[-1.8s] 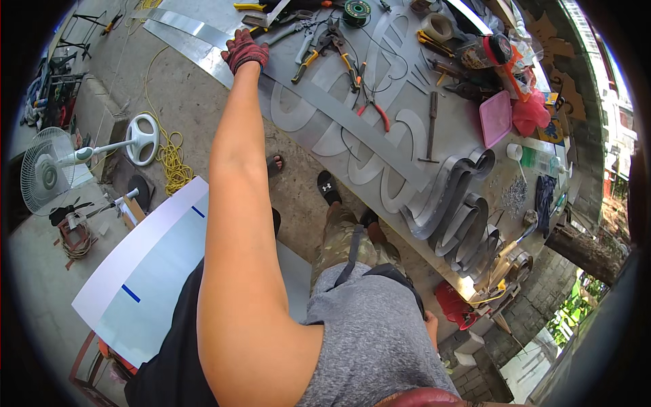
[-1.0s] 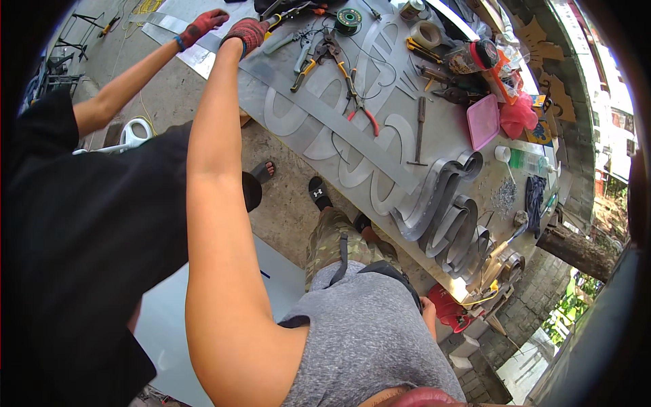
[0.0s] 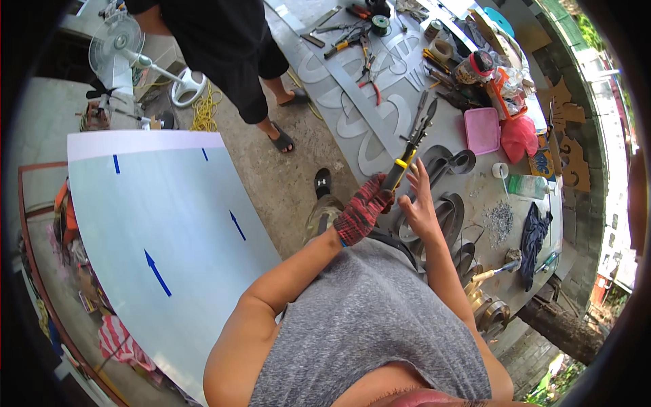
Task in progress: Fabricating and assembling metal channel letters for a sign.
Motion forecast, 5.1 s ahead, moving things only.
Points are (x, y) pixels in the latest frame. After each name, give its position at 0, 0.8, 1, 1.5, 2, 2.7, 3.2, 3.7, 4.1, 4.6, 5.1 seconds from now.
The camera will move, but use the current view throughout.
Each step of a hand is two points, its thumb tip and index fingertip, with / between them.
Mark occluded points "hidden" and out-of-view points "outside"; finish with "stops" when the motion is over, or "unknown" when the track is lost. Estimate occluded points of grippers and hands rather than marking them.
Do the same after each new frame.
yellow-handled aviation snips: (412, 146) (411, 188) (412, 187) (406, 186) (416, 192) (422, 195) (414, 195) (409, 203) (412, 193) (402, 180) (409, 176)
left hand: (386, 191)/(390, 181) (383, 200)/(381, 196) (381, 188)/(373, 183) (375, 199)/(371, 195) (357, 198)/(357, 196) (352, 200)/(348, 196) (352, 199)/(350, 196) (373, 192)/(369, 187) (385, 186)/(380, 180) (390, 187)/(384, 180) (393, 187)/(388, 181)
right hand: (398, 198)/(420, 159) (421, 218)/(411, 209) (421, 216)/(422, 210) (414, 211)/(412, 212) (418, 226)/(415, 216) (421, 227)/(422, 211) (419, 227)/(420, 208) (421, 230)/(426, 210) (425, 213)/(432, 193) (411, 198)/(425, 184) (421, 192)/(429, 174)

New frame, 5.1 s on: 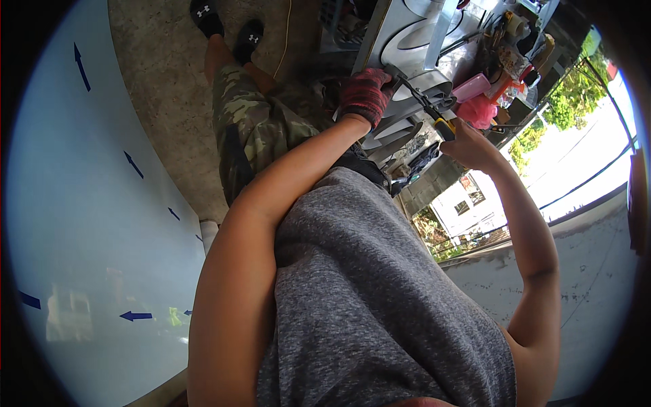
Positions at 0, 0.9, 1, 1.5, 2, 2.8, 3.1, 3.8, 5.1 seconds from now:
right hand: (445, 148)/(452, 127) (442, 147)/(452, 141) (442, 147)/(452, 140) (447, 146)/(454, 125) (447, 145)/(457, 131) (444, 147)/(451, 133) (444, 147)/(445, 119) (444, 148)/(452, 138) (445, 152)/(442, 129)

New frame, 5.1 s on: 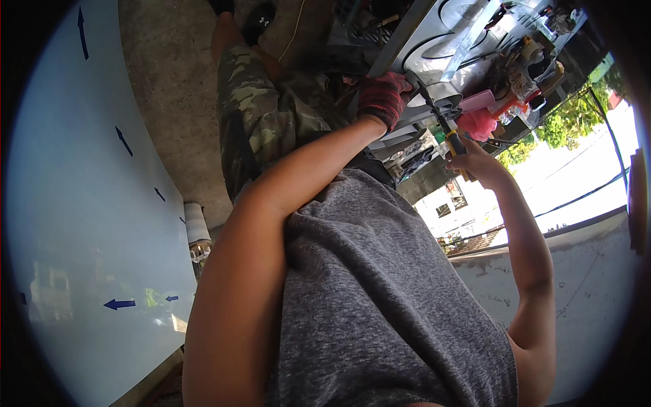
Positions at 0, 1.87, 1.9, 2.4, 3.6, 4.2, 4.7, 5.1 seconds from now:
yellow-handled aviation snips: (437, 114) (467, 201) (465, 199) (509, 92) stops
red-handled needle-nose pliers: hidden (499, 9) (499, 9) (499, 9) (515, 9) (476, 156) (453, 157) (414, 132)
left hand: (408, 97)/(409, 85) (462, 156)/(468, 145) (463, 163)/(470, 153) (289, 57)/(274, 39) (225, 127)/(216, 112) (419, 145)/(419, 138) (393, 135)/(384, 126) (379, 90)/(366, 70)
right hand: (451, 165)/(448, 141) (437, 216)/(420, 183) (435, 214)/(418, 187) (481, 88)/(489, 83) (496, 7)/(500, 4) (464, 153)/(458, 143) (446, 154)/(437, 142) (415, 126)/(400, 122)

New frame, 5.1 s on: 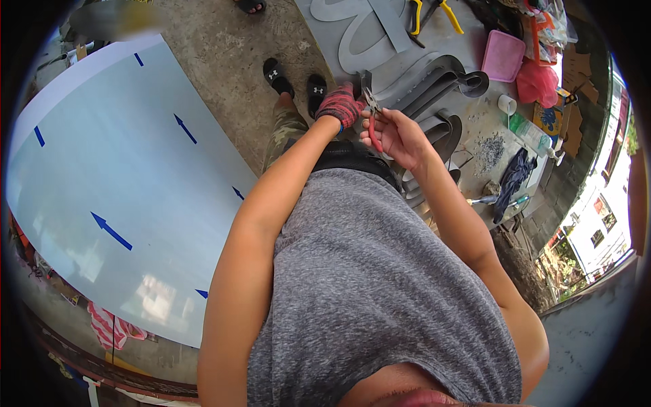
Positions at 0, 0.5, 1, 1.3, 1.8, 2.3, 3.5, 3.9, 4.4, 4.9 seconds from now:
red-handled needle-nose pliers: (373, 115) (373, 98) (375, 92) (375, 93) (374, 94) (371, 91) (373, 93) (371, 92) (372, 91) (367, 88)
left hand: (364, 100)/(349, 91) (363, 71)/(369, 96) (383, 85)/(368, 101) (380, 91)/(367, 106) (365, 103)/(359, 108) (360, 96)/(362, 107) (365, 102)/(364, 109) (365, 107)/(366, 112) (364, 98)/(368, 107) (366, 102)/(364, 110)
right hand: (384, 110)/(363, 114) (382, 99)/(363, 99) (385, 97)/(369, 94) (385, 99)/(368, 94) (385, 100)/(368, 95) (377, 96)/(366, 96) (382, 96)/(365, 96) (382, 96)/(365, 96) (382, 96)/(367, 95) (373, 96)/(363, 99)

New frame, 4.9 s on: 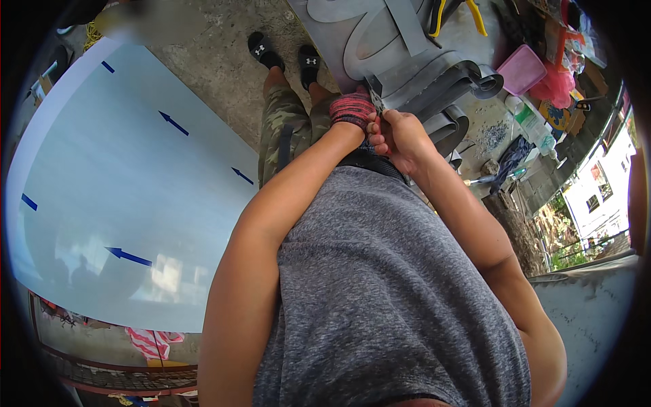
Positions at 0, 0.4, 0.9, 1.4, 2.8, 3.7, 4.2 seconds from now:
red-handled needle-nose pliers: (378, 106) (380, 116) (384, 108) (383, 109) (343, 121) outside hidden
left hand: (371, 100)/(368, 105) (371, 94)/(367, 102) (345, 85)/(368, 97) (321, 83)/(365, 95) (342, 108)/(342, 104) outside unknown
right hand: (383, 112)/(374, 118) (390, 115)/(372, 119) (391, 108)/(375, 109) (385, 107)/(374, 108) (381, 168)/(387, 141) (376, 135)/(382, 113) (421, 113)/(427, 101)

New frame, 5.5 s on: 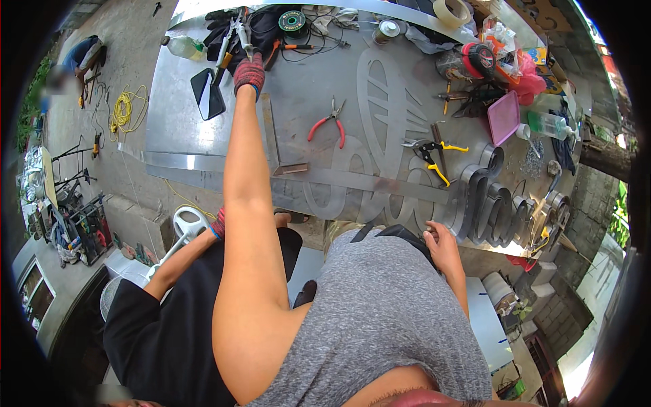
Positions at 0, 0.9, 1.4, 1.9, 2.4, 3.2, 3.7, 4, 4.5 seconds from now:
dark tin snips with black and orange grips: (250, 54) (346, 137) (489, 229) (476, 263) (462, 288) (479, 237) (462, 233) stops
left hand: (258, 54)/(253, 61) (389, 184)/(385, 183) (480, 273)/(480, 264) (461, 290)/(451, 285) (456, 284)/(450, 272) (446, 231)/(437, 229) (447, 226)/(442, 225) stops
right hand: (427, 234)/(430, 224) (425, 233)/(424, 216) (493, 281)/(472, 229) (472, 281)/(461, 255) (469, 314)/(453, 296) (494, 254)/(491, 234) (480, 250)/(482, 234) (475, 250)/(480, 232) (480, 246)/(485, 234)

